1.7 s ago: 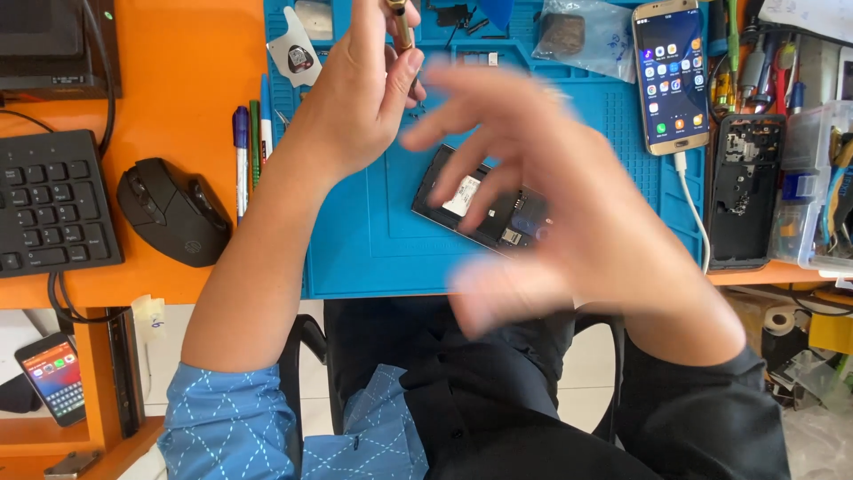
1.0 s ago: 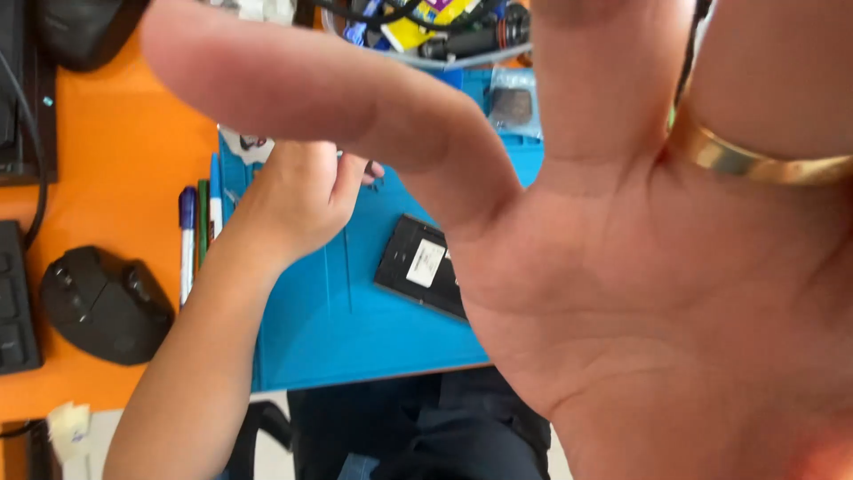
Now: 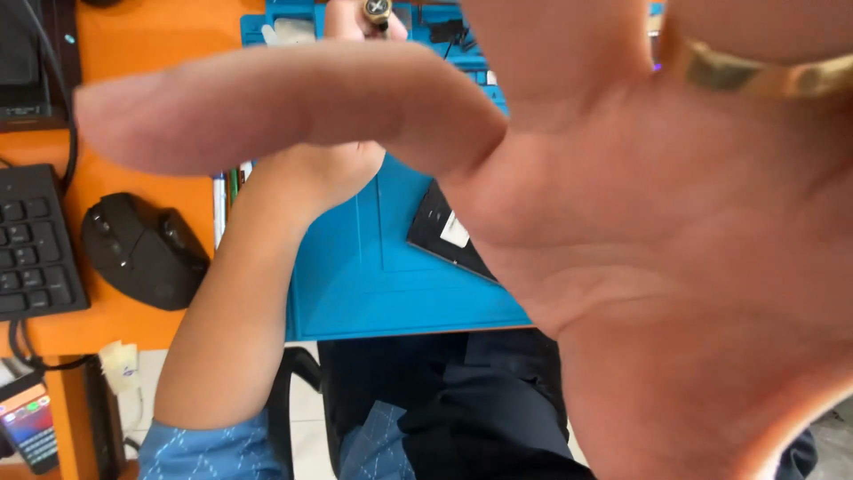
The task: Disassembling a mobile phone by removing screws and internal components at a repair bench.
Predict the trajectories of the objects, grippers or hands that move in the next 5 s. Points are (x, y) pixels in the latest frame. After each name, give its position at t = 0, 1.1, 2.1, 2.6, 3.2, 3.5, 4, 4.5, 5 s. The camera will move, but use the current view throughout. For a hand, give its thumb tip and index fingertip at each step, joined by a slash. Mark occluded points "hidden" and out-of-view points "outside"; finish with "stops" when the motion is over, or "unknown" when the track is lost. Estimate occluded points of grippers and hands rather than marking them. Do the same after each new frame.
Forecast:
gold precision screwdriver: (377, 19) (404, 55) (384, 83) (393, 81) (350, 86) (366, 80) (433, 86) (423, 80) (427, 87)
black phone with back cover removed: (453, 237) (486, 248) (478, 199) (489, 228) (503, 240) stops
left hand: (419, 85)/(410, 51) (421, 88)/(416, 37) (382, 67)/(365, 42) (399, 75)/(385, 53) (358, 85)/(355, 97) (380, 77)/(373, 86) (442, 83)/(424, 14) (445, 92)/(407, 25) (449, 103)/(426, 26)
right hand: (443, 240)/outside (458, 285)/(474, 191) (521, 181)/(494, 130) (501, 197)/(518, 178) (425, 175)/(432, 126) (426, 161)/(430, 135) (448, 160)/(458, 155) (454, 156)/(469, 155) (459, 148)/(472, 152)

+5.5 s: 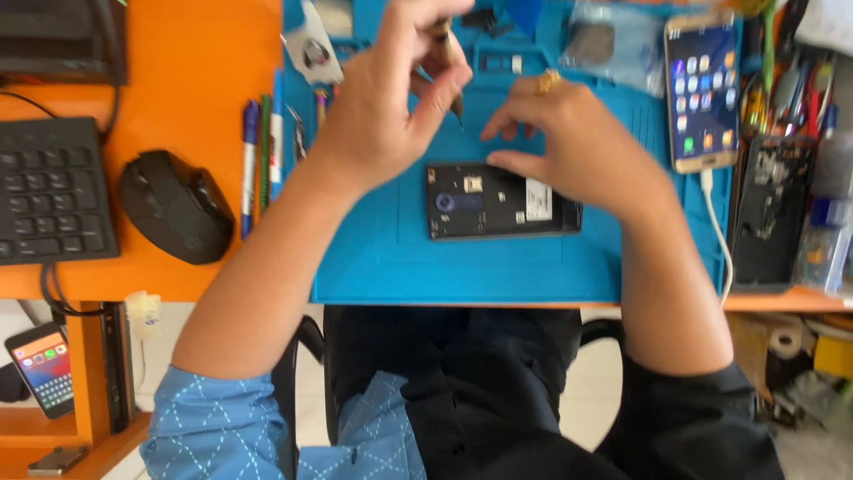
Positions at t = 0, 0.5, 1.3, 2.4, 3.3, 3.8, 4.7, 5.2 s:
gold precision screwdriver: (446, 64) (474, 91) (513, 130) hidden (511, 130) (513, 137) (445, 51) (444, 52)
left hand: (470, 73)/(464, 10) (489, 109)/(494, 57) (512, 130)/(549, 120) (527, 150)/(557, 119) (516, 143)/(553, 107) (515, 143)/(557, 113) (456, 66)/(451, 52) (461, 54)/(438, 25)
right hand: (491, 165)/(490, 141) (498, 157)/(498, 146) (493, 150)/(518, 146) (510, 152)/(535, 153) (497, 150)/(515, 147) (497, 150)/(518, 145) (486, 146)/(489, 137) (465, 130)/(472, 114)

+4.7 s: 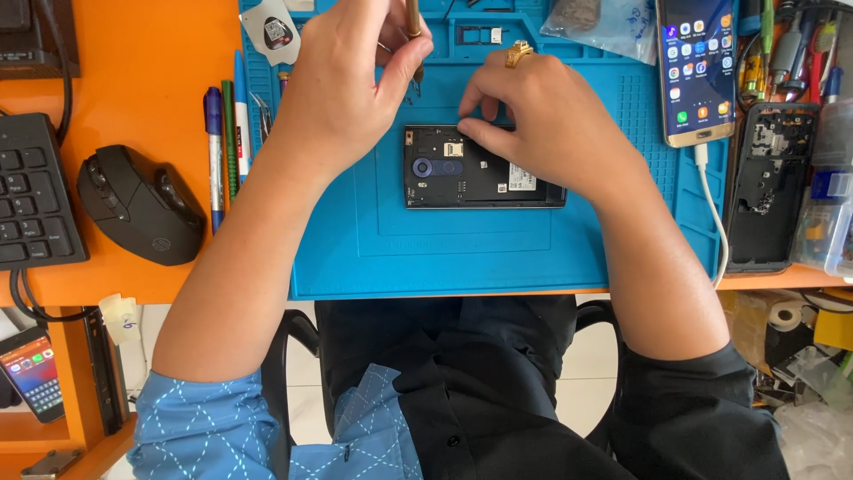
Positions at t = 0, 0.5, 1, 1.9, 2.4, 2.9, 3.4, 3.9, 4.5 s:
gold precision screwdriver: (413, 24) (409, 24) (417, 35) (413, 54) (422, 56) (424, 63) (427, 75) (428, 73) (434, 86)
left hand: (428, 41)/(420, 24) (428, 26)/outside (431, 30)/(409, 3) (434, 53)/(427, 14) (439, 64)/(443, 34) (442, 69)/(448, 41) (432, 62)/(465, 41) (443, 61)/(474, 50) (452, 69)/(485, 62)
right hand: (467, 127)/(470, 117) (444, 110)/(449, 93) (444, 102)/(453, 102) (445, 119)/(445, 96) (448, 129)/(442, 129) (447, 129)/(444, 128) (446, 129)/(441, 124) (439, 143)/(430, 125) (440, 143)/(433, 126)

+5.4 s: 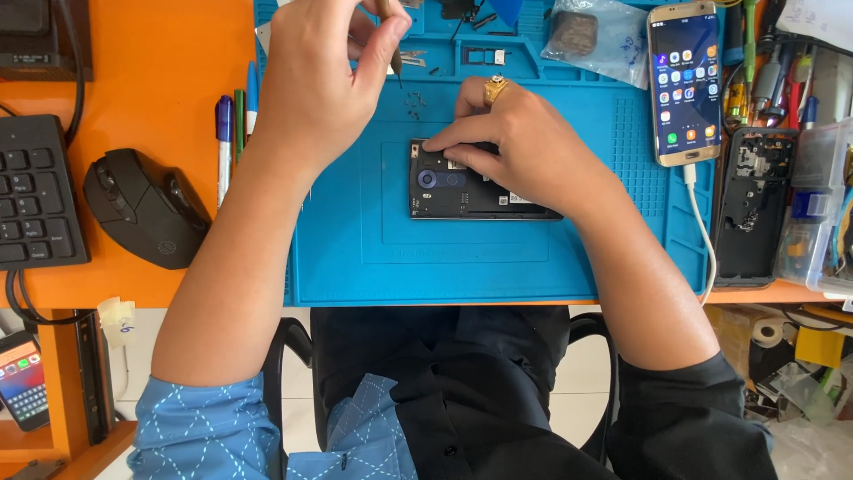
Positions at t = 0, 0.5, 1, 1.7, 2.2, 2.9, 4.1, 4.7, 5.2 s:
gold precision screwdriver: (391, 33) (400, 31) (420, 33) (423, 38) (425, 39) (417, 82) (412, 77) (409, 95) (404, 85)
left hand: (410, 22)/(400, 21) (413, 25)/(408, 21) (434, 39)/(424, 10) (437, 40)/outside (437, 41)/outside (422, 82)/(432, 78) (425, 86)/(435, 71) (422, 84)/(434, 69) (421, 69)/(424, 43)
right hand: (443, 154)/(428, 143) (450, 133)/(447, 125) (448, 119)/(455, 108) (456, 107)/(463, 106) (457, 107)/(465, 106) (446, 147)/(442, 140) (436, 154)/(439, 136) (432, 142)/(445, 143) (436, 133)/(451, 133)

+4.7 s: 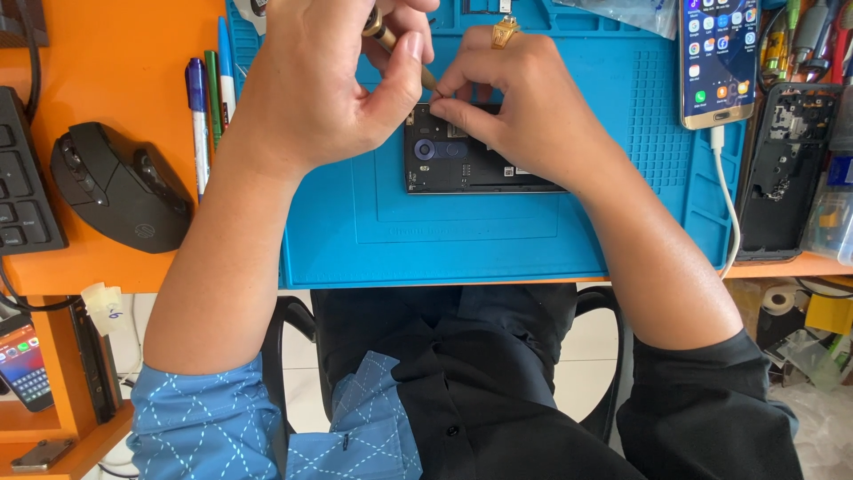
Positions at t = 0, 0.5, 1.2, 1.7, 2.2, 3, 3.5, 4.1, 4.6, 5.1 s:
gold precision screwdriver: (397, 51) (390, 38) (415, 83) (424, 95) hidden hidden hidden hidden hidden (386, 23)
left hand: (412, 37)/(426, 16) (409, 17)/outside (439, 78)/(437, 79) (447, 88)/(447, 87) (455, 94)/(480, 83) (459, 105)/(488, 72) (433, 121)/(506, 70) (461, 105)/(480, 72) (434, 66)/(460, 45) outside/(378, 5)
right hand: (428, 107)/(443, 107) (432, 96)/(449, 96) (456, 116)/(466, 99) (454, 117)/(463, 98) (455, 110)/(472, 99) (464, 112)/(472, 96) (460, 109)/(465, 111) (456, 104)/(476, 94) (452, 116)/(450, 94) (461, 80)/(452, 64)

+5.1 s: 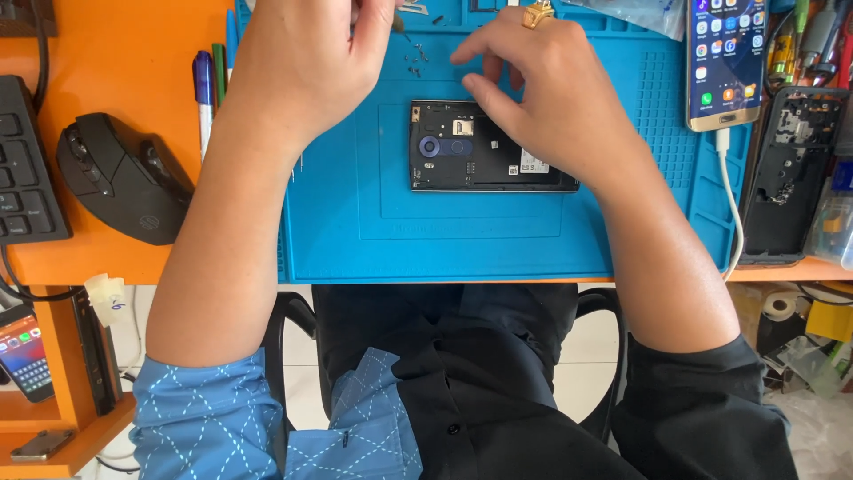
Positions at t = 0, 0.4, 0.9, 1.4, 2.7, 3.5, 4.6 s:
gold precision screwdriver: (396, 19) (393, 26) outside outside (400, 61) hidden hidden
left hand: outside/(388, 1) outside/(392, 2) outside outside (428, 33)/(439, 38) (424, 82)/(484, 40) outside/(394, 4)
right hand: (468, 78)/(460, 62) (473, 71)/(463, 59) (449, 79)/(456, 68) (456, 71)/(464, 70) (448, 107)/(443, 99) (452, 111)/(451, 98) (456, 86)/(436, 58)

